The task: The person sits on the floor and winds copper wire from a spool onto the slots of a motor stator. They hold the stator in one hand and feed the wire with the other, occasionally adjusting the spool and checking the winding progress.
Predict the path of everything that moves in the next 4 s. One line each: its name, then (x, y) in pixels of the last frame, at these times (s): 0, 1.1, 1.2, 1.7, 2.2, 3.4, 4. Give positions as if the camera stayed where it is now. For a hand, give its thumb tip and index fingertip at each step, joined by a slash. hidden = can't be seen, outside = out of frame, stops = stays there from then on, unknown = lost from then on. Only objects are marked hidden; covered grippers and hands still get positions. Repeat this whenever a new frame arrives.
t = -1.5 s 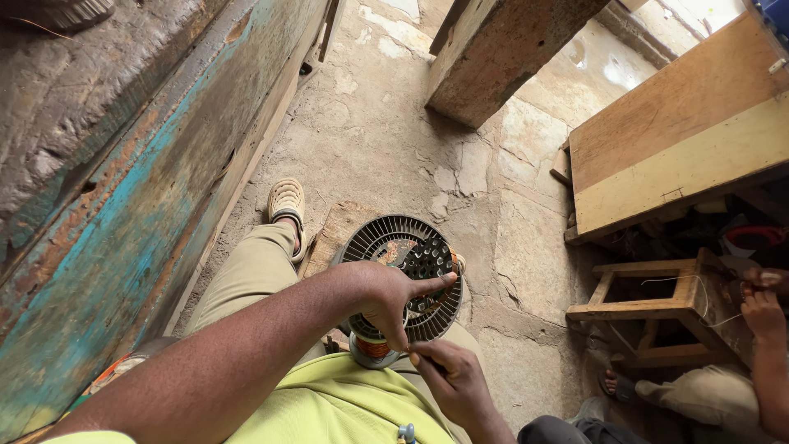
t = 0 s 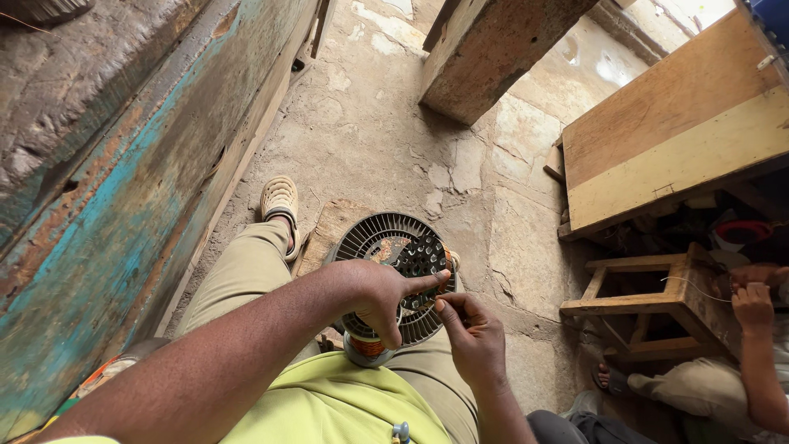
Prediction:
right hand: (442, 306)/(438, 302) (438, 351)/(436, 348) (448, 346)/(445, 344) (490, 315)/(484, 309) (454, 321)/(448, 314) (463, 321)/(457, 319) (454, 301)/(455, 286)

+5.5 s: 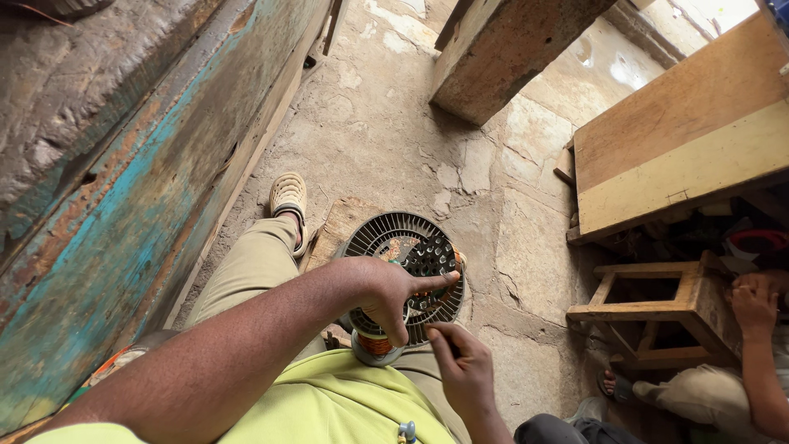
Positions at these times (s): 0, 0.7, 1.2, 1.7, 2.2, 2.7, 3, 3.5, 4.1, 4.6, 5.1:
spool of copper wire: (376, 342) (376, 340) (375, 341) (374, 341) (375, 340) (372, 340) (373, 340) (420, 358) (416, 332) outside (439, 291)
slotted motor stator: (432, 260) (432, 259) (433, 261) (430, 259) (432, 258) (430, 258) (429, 260) (457, 283) stops
left hand: (388, 346)/(456, 276) (389, 345)/(455, 274) (389, 347)/(455, 277) (388, 347)/(453, 276) (390, 347)/(453, 275) (389, 346)/(454, 276) (387, 346)/(453, 275) (408, 373)/(479, 277) (399, 358)/(448, 287) outside/(453, 427) (410, 309)/(421, 265)
right hand: (433, 332)/(430, 326) (488, 313)/(493, 304) (454, 304)/(457, 304) (454, 301)/(452, 298) (454, 305)/(452, 298) (427, 306)/(431, 293) (440, 354)/(438, 344) (523, 388)/(544, 358) (434, 395)/(430, 376) (428, 384)/(417, 364) (381, 399)/(373, 382)

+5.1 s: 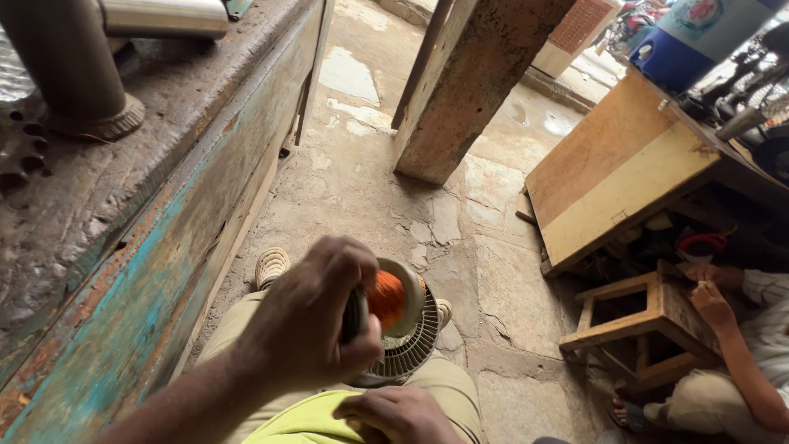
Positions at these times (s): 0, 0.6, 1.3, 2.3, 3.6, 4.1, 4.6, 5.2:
spool of copper wire: (382, 301) (391, 397) (366, 385) (374, 377) (367, 375) (362, 383) (367, 391) (356, 404)
left hand: (364, 320)/(363, 281) (371, 375)/(387, 328) (366, 373)/(366, 345) (364, 375)/(381, 341) (351, 367)/(370, 340) (347, 374)/(372, 347) (352, 379)/(380, 358) (339, 387)/(376, 367)
right hand: (366, 423)/(356, 408) (384, 365)/(377, 353) (394, 374)/(389, 364) (413, 350)/(413, 341) (394, 365)/(393, 351) (409, 341)/(409, 334) (416, 355)/(418, 350) (397, 344)/(400, 338)

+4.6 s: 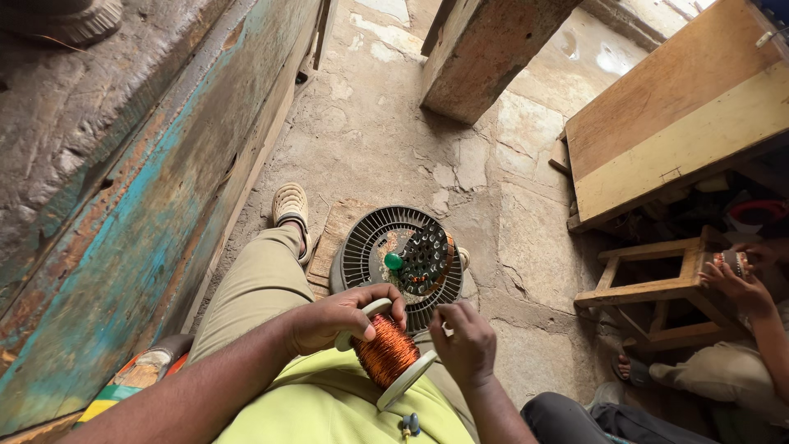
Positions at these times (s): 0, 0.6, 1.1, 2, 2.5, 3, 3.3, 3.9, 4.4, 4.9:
spool of copper wire: (386, 350) (375, 366) (380, 377) (365, 392) (378, 397) (361, 383) (355, 379) (288, 386) (319, 392) (213, 401)
left hand: (370, 337)/(400, 317) (359, 350)/(398, 328) (363, 360)/(404, 339) (349, 374)/(395, 359) (357, 376)/(422, 359) (344, 350)/(400, 360) (338, 349)/(393, 351) (248, 359)/(339, 367) (291, 362)/(369, 372) (137, 394)/(276, 407)
right hand: (435, 312)/(438, 308) (418, 301)/(422, 295) (434, 322)/(440, 326) (460, 317)/(463, 318) (425, 337)/(436, 337) (440, 321)/(447, 321) (404, 340)/(407, 330) (426, 319)/(429, 312) (410, 333)/(412, 325) (421, 318)/(422, 310)

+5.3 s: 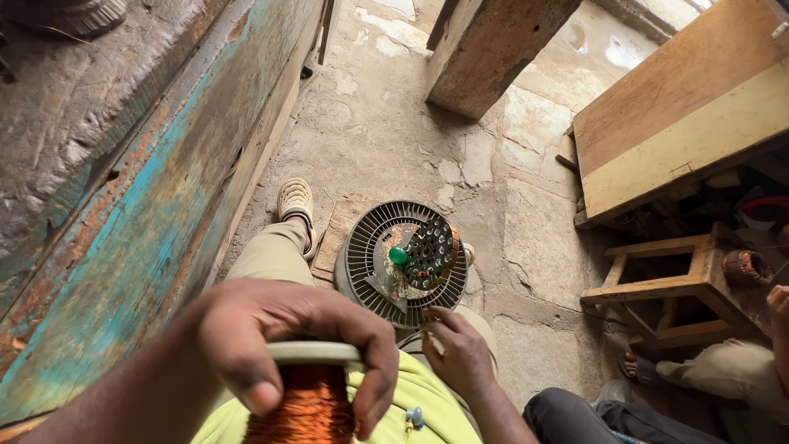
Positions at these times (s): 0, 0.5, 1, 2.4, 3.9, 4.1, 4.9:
spool of copper wire: (302, 405) (138, 426) (156, 394) hidden (226, 259) (235, 148) (348, 322)
left hand: (258, 396)/(359, 402) (51, 424)/outside (90, 421)/outside (85, 437)/outside (131, 214)/(182, 215) (174, 156)/(182, 143) (347, 311)/(366, 298)
right hand: (423, 335)/(422, 327) (420, 310)/(421, 302) (432, 318)/(433, 315) (408, 325)/(407, 313) (415, 343)/(411, 337) (413, 357)/(409, 347) (485, 288)/(476, 294)

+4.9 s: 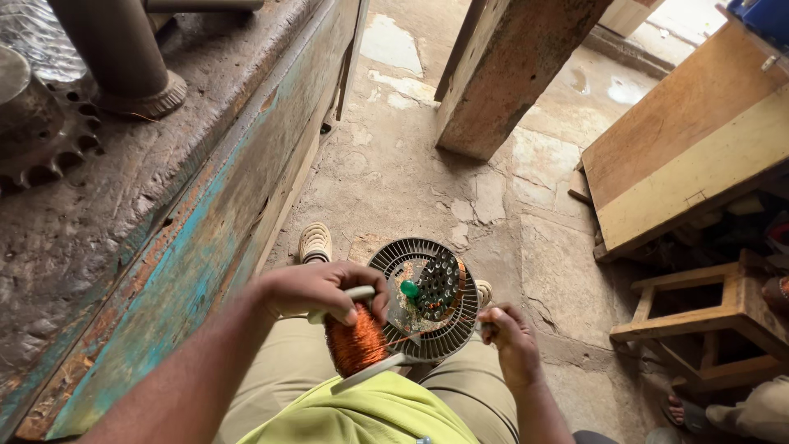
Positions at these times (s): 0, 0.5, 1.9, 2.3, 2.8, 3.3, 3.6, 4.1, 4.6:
spool of copper wire: (359, 340) (368, 275) (387, 365) (384, 355) (353, 335) (375, 374) (346, 325) (339, 348) (317, 353)
left hand: (357, 330)/(376, 319) (374, 278)/(375, 246) (377, 332)/(408, 334) (368, 321)/(402, 321) (334, 301)/(378, 302) (361, 347)/(399, 344) (323, 287)/(367, 289) (324, 311)/(369, 314) (299, 314)/(349, 317)
right hand: (496, 313)/(488, 320) (421, 351)/(418, 346) (447, 343)/(449, 335) (420, 366)/(412, 336) (421, 339)/(418, 321) (446, 356)/(449, 347) (413, 352)/(407, 322) (425, 334)/(417, 315) (419, 328)/(453, 266)

